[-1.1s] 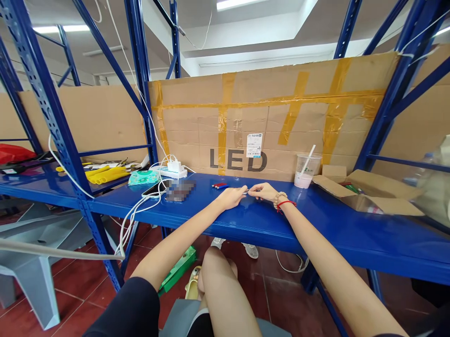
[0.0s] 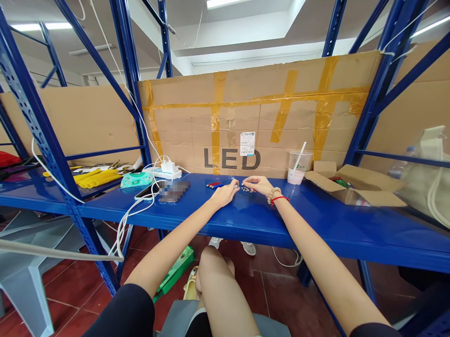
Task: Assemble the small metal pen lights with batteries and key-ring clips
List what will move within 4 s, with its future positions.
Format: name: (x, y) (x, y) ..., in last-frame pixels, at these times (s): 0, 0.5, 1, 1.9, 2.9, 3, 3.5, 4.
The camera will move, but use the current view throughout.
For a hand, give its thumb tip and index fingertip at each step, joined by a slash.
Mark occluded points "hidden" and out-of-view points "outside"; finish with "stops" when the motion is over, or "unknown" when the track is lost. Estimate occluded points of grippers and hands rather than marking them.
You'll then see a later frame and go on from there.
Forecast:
right hand: (242, 183)/(241, 183) (242, 186)/(240, 185) (240, 190)/(241, 190) (237, 191)/(242, 194) (243, 184)/(245, 185) (242, 189)/(244, 189) (250, 181)/(248, 181) (244, 188)/(242, 184)

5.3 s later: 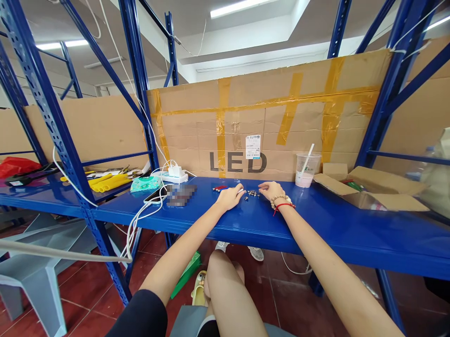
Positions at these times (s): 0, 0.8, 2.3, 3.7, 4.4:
right hand: (260, 190)/(258, 188) (259, 187)/(258, 187) (250, 186)/(254, 192) (247, 196)/(249, 196) (243, 191)/(242, 190)

